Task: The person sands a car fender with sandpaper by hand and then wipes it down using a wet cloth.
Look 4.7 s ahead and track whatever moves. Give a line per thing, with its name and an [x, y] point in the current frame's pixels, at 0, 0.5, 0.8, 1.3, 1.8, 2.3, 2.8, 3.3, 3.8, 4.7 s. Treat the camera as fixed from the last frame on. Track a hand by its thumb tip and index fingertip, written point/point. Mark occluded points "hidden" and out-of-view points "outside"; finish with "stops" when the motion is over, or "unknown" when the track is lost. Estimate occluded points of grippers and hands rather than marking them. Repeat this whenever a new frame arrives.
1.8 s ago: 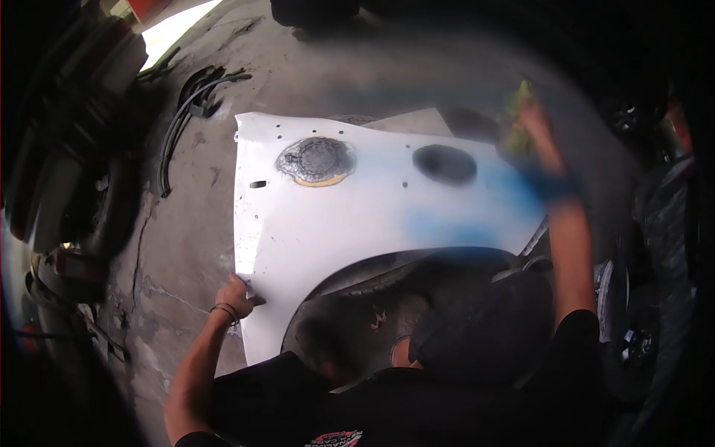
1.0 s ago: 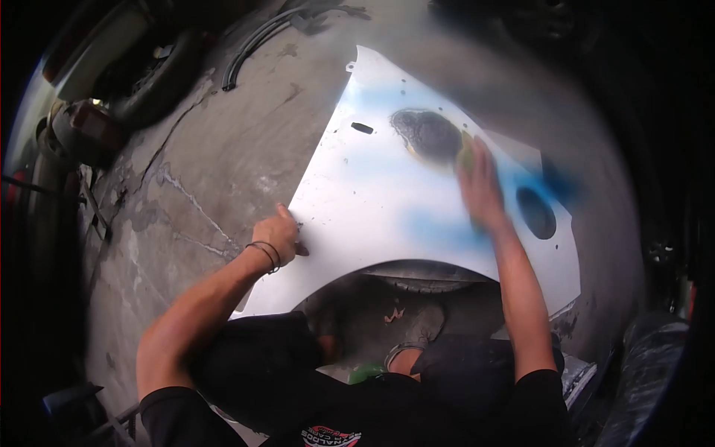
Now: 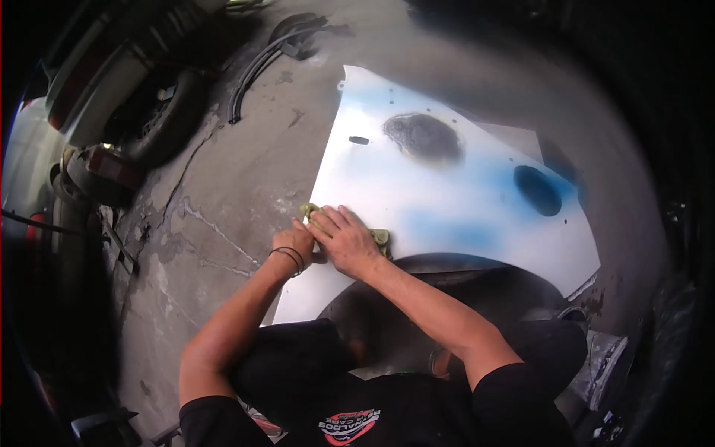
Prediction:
green cloth: [335, 227] [537, 251] [582, 274] [536, 336] [510, 325] [522, 310] [519, 295] [521, 327] [520, 326] [493, 306]
white car fender: [425, 196] [430, 182] [444, 184] stops
left hand: [321, 256]/[299, 225] [379, 210]/[356, 197] [525, 301]/[522, 263] [533, 320]/[536, 324] [518, 304]/[519, 308] [520, 298]/[517, 293] [528, 309]/[538, 294] [532, 315]/[536, 307] [533, 313]/[533, 310] [483, 316]/[489, 294]
right hand: [327, 240]/[315, 226] [556, 237]/[556, 226] [609, 270]/[598, 249] [572, 338]/[566, 329] [562, 327]/[557, 323] [553, 334]/[547, 334] [564, 322]/[556, 318] [572, 328]/[560, 322] [553, 331]/[546, 328] [508, 309]/[506, 305]

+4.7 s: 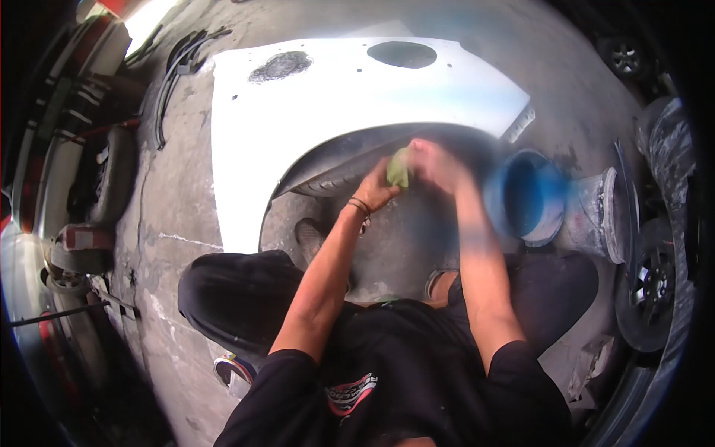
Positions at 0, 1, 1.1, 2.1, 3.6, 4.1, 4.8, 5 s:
green cloth: [399, 168] [424, 172] [427, 177] hidden hidden [411, 175] [385, 150] [400, 149]
left hand: [400, 186]/[399, 164] [420, 179]/[437, 159] [416, 172]/[426, 155] [432, 179]/[438, 152] [407, 182]/[407, 182] [408, 185]/[394, 167] [353, 145]/[372, 153] [374, 155]/[385, 165]
right hand: [404, 157]/[404, 157] [430, 197]/[432, 191] [432, 197]/[436, 185] [435, 205]/[435, 200] [424, 187]/[429, 186] [421, 185]/[415, 160] [421, 165]/[419, 163] [433, 140]/[428, 143]

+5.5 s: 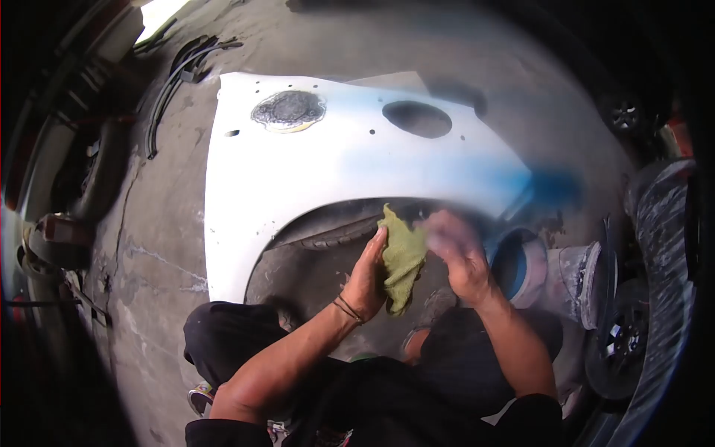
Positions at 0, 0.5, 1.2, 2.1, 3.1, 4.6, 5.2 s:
green cloth: [402, 257] [381, 230] [309, 222] [243, 270] [211, 227] [223, 163] [240, 102]
left hand: [380, 230]/[412, 236] [417, 229]/[421, 212] [335, 241]/[321, 204] [259, 293]/[242, 259] [233, 238]/[207, 201] [260, 308]/[250, 266] [245, 277]/[240, 236]
right hand: [432, 241]/[418, 230] [410, 222]/[410, 201] [304, 236]/[298, 205] [290, 301]/[266, 283] [355, 300]/[339, 272] [209, 189]/[203, 166] [216, 123]/[224, 102]

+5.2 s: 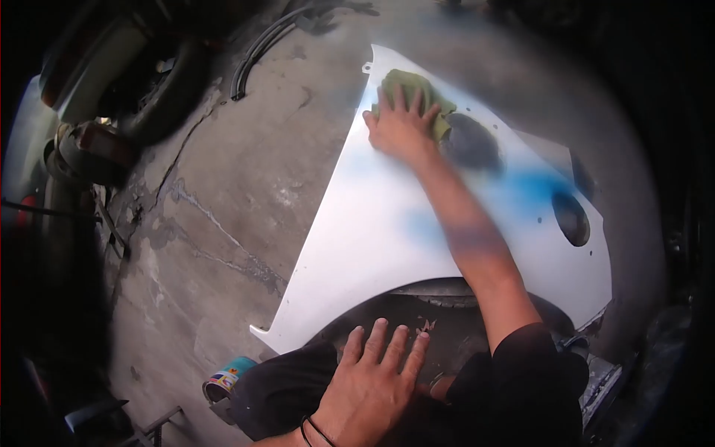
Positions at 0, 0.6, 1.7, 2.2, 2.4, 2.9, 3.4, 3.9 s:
green cloth: [412, 101] [511, 137] [584, 230] [539, 157] [578, 202] [527, 152] [547, 163] [363, 235]
left hand: [416, 386]/[427, 337] [443, 371]/[449, 322] [440, 343]/[441, 299] [452, 330]/[453, 292] [445, 328]/[444, 289] outside outside [506, 415]/[519, 418]
right hand: [372, 112]/[387, 87] [509, 140]/[513, 126] [589, 221]/[592, 218] [527, 152]/[524, 141] [579, 198]/[576, 195] [510, 143]/[507, 132] [546, 153]/[546, 151] [343, 262]/[330, 237]

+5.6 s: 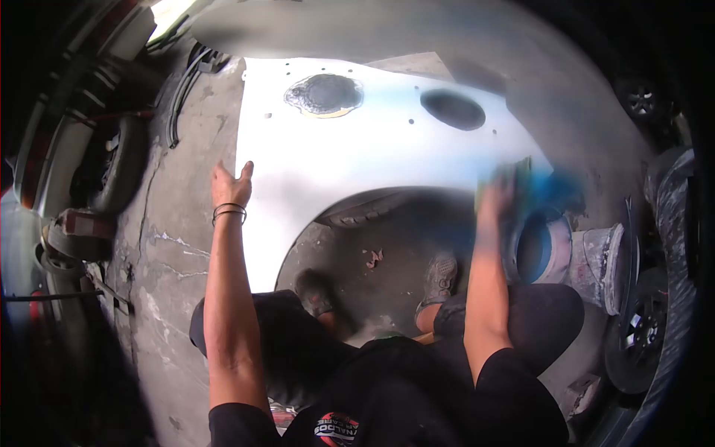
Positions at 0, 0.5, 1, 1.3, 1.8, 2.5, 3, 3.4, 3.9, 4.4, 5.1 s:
green cloth: [505, 182] [495, 139] [371, 120] [404, 117] [418, 131] [318, 162] [250, 123] [265, 127] [251, 66] [406, 55] [494, 115]
white car fender: [363, 148] [338, 132] [335, 135] [333, 144] [323, 136] [343, 121] stops
left hand: [254, 168]/[226, 167] [230, 199]/[235, 212] [233, 211]/[231, 222] [237, 211]/[232, 232] [227, 189]/[222, 207] [257, 183]/[239, 183] [258, 132]/[259, 120] [290, 135]/[279, 117] [270, 68]/[267, 64] [434, 68]/[433, 64] [484, 151]/[494, 142]
right hand: [499, 170]/[506, 165] [497, 138]/[503, 136] [368, 119]/[372, 107] [397, 121]/[405, 98] [416, 141]/[414, 115] [321, 159]/[319, 146] [455, 169]/[448, 122] [446, 142]/[447, 112] [446, 150]/[439, 119] [451, 155]/[445, 124] [508, 152]/[504, 150]

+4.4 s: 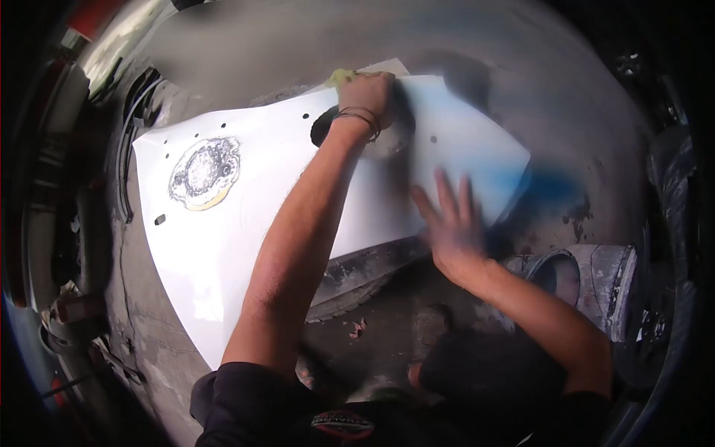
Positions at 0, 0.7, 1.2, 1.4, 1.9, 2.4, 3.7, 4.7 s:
green cloth: [349, 79] [489, 160] [588, 237] [545, 169] [530, 177] [505, 141] [295, 176] [286, 150]
left hand: [393, 93]/[391, 84] [476, 214]/[490, 199] [592, 315]/[588, 239] [357, 359]/[349, 304] [225, 332]/[189, 302] [225, 335]/[189, 307] [320, 207]/[322, 173] [309, 172]/[315, 142]
right hand: [431, 232]/[419, 191] [511, 227]/[505, 218] [571, 223]/[551, 204] [531, 181]/[534, 153] [490, 202]/[495, 176] [474, 157]/[478, 135] [472, 253]/[473, 210] [475, 266]/[470, 217]

